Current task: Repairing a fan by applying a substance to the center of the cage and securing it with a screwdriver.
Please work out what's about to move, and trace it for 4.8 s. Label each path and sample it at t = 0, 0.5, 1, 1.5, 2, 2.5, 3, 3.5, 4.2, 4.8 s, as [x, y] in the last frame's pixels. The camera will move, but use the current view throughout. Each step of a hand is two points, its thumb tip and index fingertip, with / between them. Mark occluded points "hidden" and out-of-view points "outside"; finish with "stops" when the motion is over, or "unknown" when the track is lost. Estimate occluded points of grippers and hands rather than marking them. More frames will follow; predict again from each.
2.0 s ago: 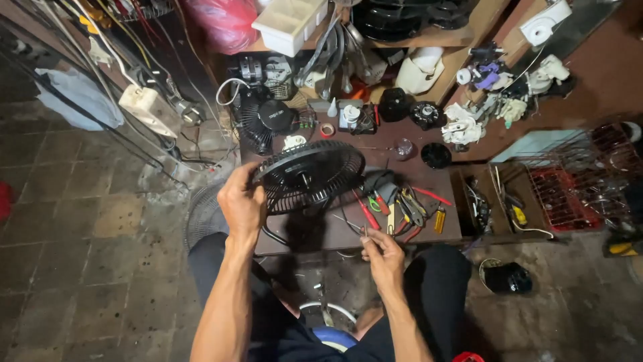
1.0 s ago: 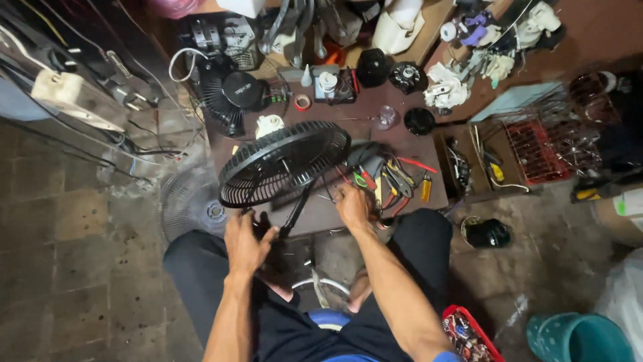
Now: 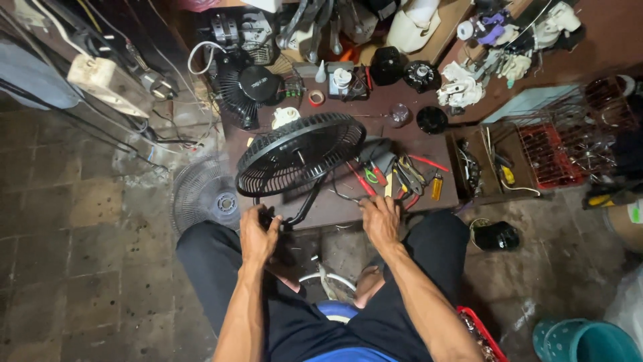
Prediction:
black fan with cage and stand: [300, 155] [302, 153] [299, 154] [300, 153] [301, 155] [303, 155] [304, 154] [304, 155] [306, 154] [316, 162]
red-handled screwdriver: [362, 203] [361, 224] [316, 201] [309, 193] [310, 197] [304, 205] [305, 208] [309, 205] [370, 181] hidden
left hand: [280, 219]/[265, 209] [277, 216]/[250, 197] [271, 190]/[234, 144] [254, 113]/[263, 101] [279, 127]/[282, 106] [279, 127]/[280, 107] [280, 125]/[279, 108] [280, 125]/[280, 108] [238, 167]/[239, 168] [249, 191]/[253, 193]
right hand: [362, 210]/[363, 205] [360, 226]/[363, 224] [317, 208]/[312, 193] [310, 199]/[306, 186] [300, 201]/[310, 191] [300, 193]/[294, 198] [298, 186]/[293, 198] [301, 183]/[297, 196] [368, 184]/[373, 179] [366, 174]/[368, 177]

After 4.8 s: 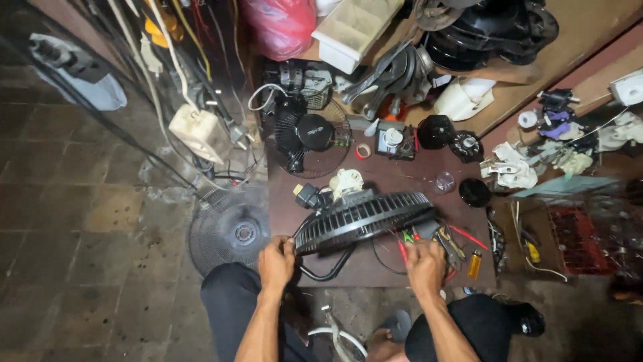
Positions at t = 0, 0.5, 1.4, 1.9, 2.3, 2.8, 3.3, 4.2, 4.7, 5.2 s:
black fan with cage and stand: [362, 223] [365, 237] [367, 238] [353, 237] [352, 224] [364, 226] stops
small white glue bottle: [371, 128] [371, 128] [369, 129] [403, 141] [438, 271] [373, 337] [372, 336] [346, 303] [357, 311] [352, 317]
tiny white bottle cap: hidden hidden hidden hidden hidden [380, 323] [378, 324] [365, 283] [371, 274] [371, 274]
left hand: [289, 242]/[291, 243] [293, 238]/[288, 235] [300, 229]/[288, 229] [301, 232]/[288, 234] [293, 252]/[286, 247] [385, 347]/[381, 339] [380, 344]/[385, 335] [352, 310]/[350, 302] [354, 308]/[363, 314] [353, 313]/[358, 320]
right hand: [410, 245]/[411, 246] [398, 146]/[401, 135] [368, 123]/[374, 120] [400, 141]/[402, 140] [446, 274]/[450, 269] [384, 339]/[383, 330] [384, 338]/[382, 337] [368, 304]/[366, 285] [377, 299]/[373, 296] [410, 270]/[413, 262]

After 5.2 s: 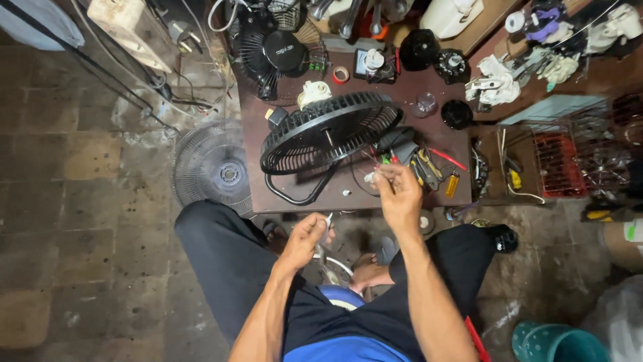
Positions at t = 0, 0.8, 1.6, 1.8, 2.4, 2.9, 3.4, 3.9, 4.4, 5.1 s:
small white glue bottle: [325, 227] [318, 215] [311, 206] [316, 206] [321, 207] [329, 212] [329, 210] [330, 212] [326, 223] [325, 221]
long thin metal screw: hidden hidden hidden hidden [372, 178] [364, 198] [365, 201] [360, 204] [352, 217] [346, 220]
left hand: [324, 221]/[330, 228] [312, 207]/[324, 209] [319, 206]/[320, 203] [326, 207]/[325, 201] [331, 210]/[331, 202] [340, 215]/[334, 204] [335, 213]/[334, 203] [336, 216]/[332, 206] [333, 228]/[327, 221] [330, 225]/[328, 219]
right hand: [377, 177]/[380, 168] [368, 178]/[368, 173] [373, 182]/[376, 179] [373, 181]/[374, 181] [372, 187]/[375, 184] [364, 205]/[368, 200] [372, 205]/[376, 195] [370, 206]/[372, 200] [358, 220]/[361, 213] [353, 219]/[353, 211]

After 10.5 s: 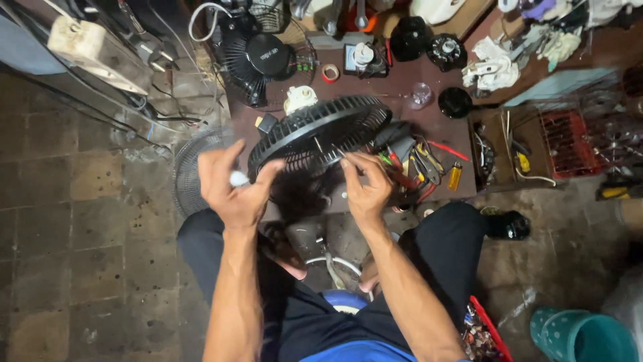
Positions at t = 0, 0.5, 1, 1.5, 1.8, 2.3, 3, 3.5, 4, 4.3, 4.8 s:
black fan with cage and stand: [320, 138] [319, 125] [277, 76] [261, 78] [260, 83] [266, 99] [285, 114] [291, 120] [312, 146] [312, 145] [311, 151]
small white glue bottle: [238, 179] [260, 130] [187, 47] [165, 57] [166, 64] [177, 89] [209, 119] [224, 129] [213, 109] [267, 86] [275, 94]
long thin metal screw: [339, 151] [334, 137] [302, 88] [276, 81] [270, 85] [272, 97] [296, 118] [304, 125] hidden hidden hidden
left hand: [284, 160]/[240, 141] [276, 103]/[266, 101] [213, 23]/[207, 33] [187, 34]/[188, 37] [191, 39]/[183, 47] [198, 65]/[191, 69] [217, 96]/[218, 93] [237, 102]/[234, 101] [256, 105]/[244, 86] [290, 97]/[293, 80] [301, 110]/[302, 93]
right hand: [344, 158]/[346, 156] [340, 145]/[341, 144] [308, 98]/[307, 94] [282, 91]/[280, 89] [276, 93]/[273, 91] [275, 102]/[270, 103] [297, 127]/[303, 121] [303, 132]/[308, 127] [317, 147]/[319, 143] [320, 145]/[318, 145] [321, 154]/[318, 158]

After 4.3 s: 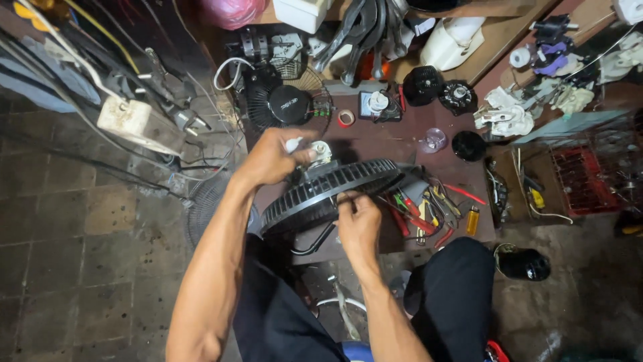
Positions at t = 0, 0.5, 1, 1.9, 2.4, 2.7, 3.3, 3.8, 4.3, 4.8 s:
red-handled screwdriver: [415, 220] [415, 220] [415, 220] [418, 220] [420, 220] [376, 241] [364, 233] [362, 241] [367, 243] [368, 238]
left hand: [315, 156]/[318, 139] [325, 166]/[326, 150] [323, 163]/[324, 147] [325, 154]/[327, 138] [323, 157]/[325, 139] [327, 162]/[329, 143] stops
right hand: [342, 197]/[340, 196] [342, 204]/[338, 208] [347, 197]/[345, 199] [406, 222]/[402, 214] [411, 236]/[412, 227] [374, 254]/[370, 232] [362, 240]/[359, 219] [361, 220]/[353, 231] [359, 220]/[353, 226] [352, 208]/[348, 219]

